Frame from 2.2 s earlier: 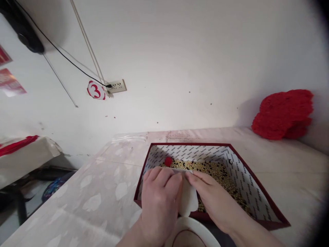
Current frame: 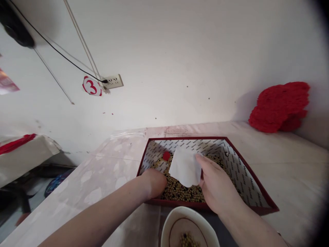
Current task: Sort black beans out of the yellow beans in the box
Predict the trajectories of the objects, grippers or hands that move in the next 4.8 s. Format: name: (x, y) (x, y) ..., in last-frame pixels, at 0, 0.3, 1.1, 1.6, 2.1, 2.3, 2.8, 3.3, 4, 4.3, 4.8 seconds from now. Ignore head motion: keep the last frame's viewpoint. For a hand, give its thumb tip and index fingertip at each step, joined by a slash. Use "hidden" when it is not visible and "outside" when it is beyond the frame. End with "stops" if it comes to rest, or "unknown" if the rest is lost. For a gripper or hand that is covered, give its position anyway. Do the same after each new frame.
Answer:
white cloth: (185, 167) (185, 167) (183, 176) (183, 172) (181, 167) (181, 168) (181, 175) (178, 169) (177, 171) (178, 171) (169, 168)
right hand: (193, 153)/(191, 153) (192, 154)/(191, 152) (185, 159)/(182, 160) (186, 160)/(183, 157) (190, 154)/(186, 153) (190, 155)/(187, 153) (186, 158)/(181, 155) (183, 158)/(179, 155) (182, 158)/(177, 155) (181, 160)/(176, 156) (184, 161)/(173, 153)

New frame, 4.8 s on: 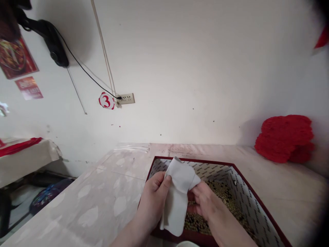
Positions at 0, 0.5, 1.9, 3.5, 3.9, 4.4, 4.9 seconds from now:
white cloth: (178, 192) (182, 206) (191, 196) (214, 198) (212, 208) (207, 212) (190, 198)
left hand: (172, 175)/(175, 182) (169, 177)/(169, 170) (164, 174)/(155, 156) (171, 200)/(188, 185) (176, 186)/(182, 181) (177, 188)/(185, 188) (172, 182)/(180, 184)
right hand: (197, 188)/(182, 176) (193, 184)/(188, 185) (217, 178)/(217, 176) (236, 195)/(243, 211) (232, 191)/(232, 205) (222, 191)/(228, 201) (217, 182)/(199, 175)

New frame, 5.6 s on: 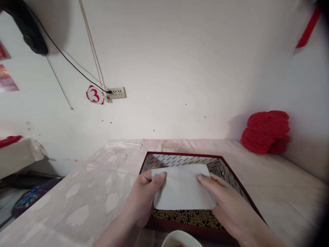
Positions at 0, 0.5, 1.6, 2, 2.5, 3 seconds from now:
white cloth: (182, 188) (184, 191) (186, 194) (194, 212) (176, 195) (175, 187)
left hand: (166, 172)/(168, 178) (167, 174)/(170, 179) (156, 165)/(155, 156) (185, 212)/(188, 197) (172, 182)/(175, 184) (168, 176)/(172, 175)
right hand: (198, 174)/(192, 169) (201, 171)/(191, 169) (198, 176)/(191, 174) (190, 199)/(189, 205) (193, 195)/(183, 195) (183, 206)/(171, 206)

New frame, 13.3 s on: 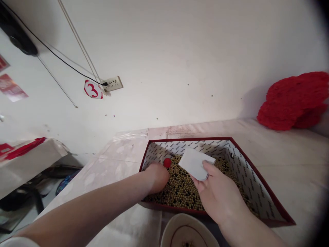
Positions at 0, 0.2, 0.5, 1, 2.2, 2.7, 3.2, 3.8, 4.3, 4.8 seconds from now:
white cloth: (195, 164) (194, 163) (185, 166) (185, 172) (180, 175) (185, 176) (181, 174) (183, 174) stops
left hand: (171, 181)/(168, 176) (163, 182)/(162, 180) (170, 170)/(173, 172) (177, 172)/(178, 180) (174, 171)/(176, 180) (177, 172)/(177, 181) (175, 172)/(175, 180) (176, 172)/(177, 179) (177, 172)/(181, 177) (173, 176)/(176, 181)
right hand: (197, 166)/(198, 160) (197, 162)/(197, 159) (191, 159)/(189, 155) (184, 163)/(182, 163) (181, 164)/(177, 165) (181, 166)/(180, 171) (182, 163)/(179, 165) (183, 163)/(180, 165) (184, 162)/(179, 161) (182, 165)/(179, 167)

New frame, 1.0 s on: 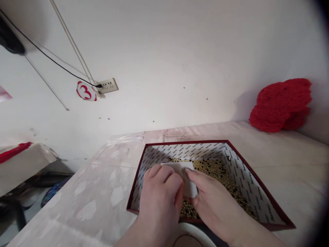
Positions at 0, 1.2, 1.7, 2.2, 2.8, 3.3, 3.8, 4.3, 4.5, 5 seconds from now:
left hand: (176, 178)/(178, 187) (173, 177)/(175, 187) (176, 178)/(177, 188) (174, 178)/(175, 187) (175, 178)/(176, 186) (176, 178)/(180, 184) (172, 182)/(175, 188) (169, 180)/(173, 186) (171, 182)/(174, 187) (170, 179)/(173, 186)
right hand: (183, 169)/(181, 169) (181, 170)/(176, 170) (181, 172)/(179, 177) (182, 168)/(178, 171) (182, 169)/(179, 171) (184, 167)/(178, 166) (181, 171)/(178, 173) (181, 169)/(177, 169) stops

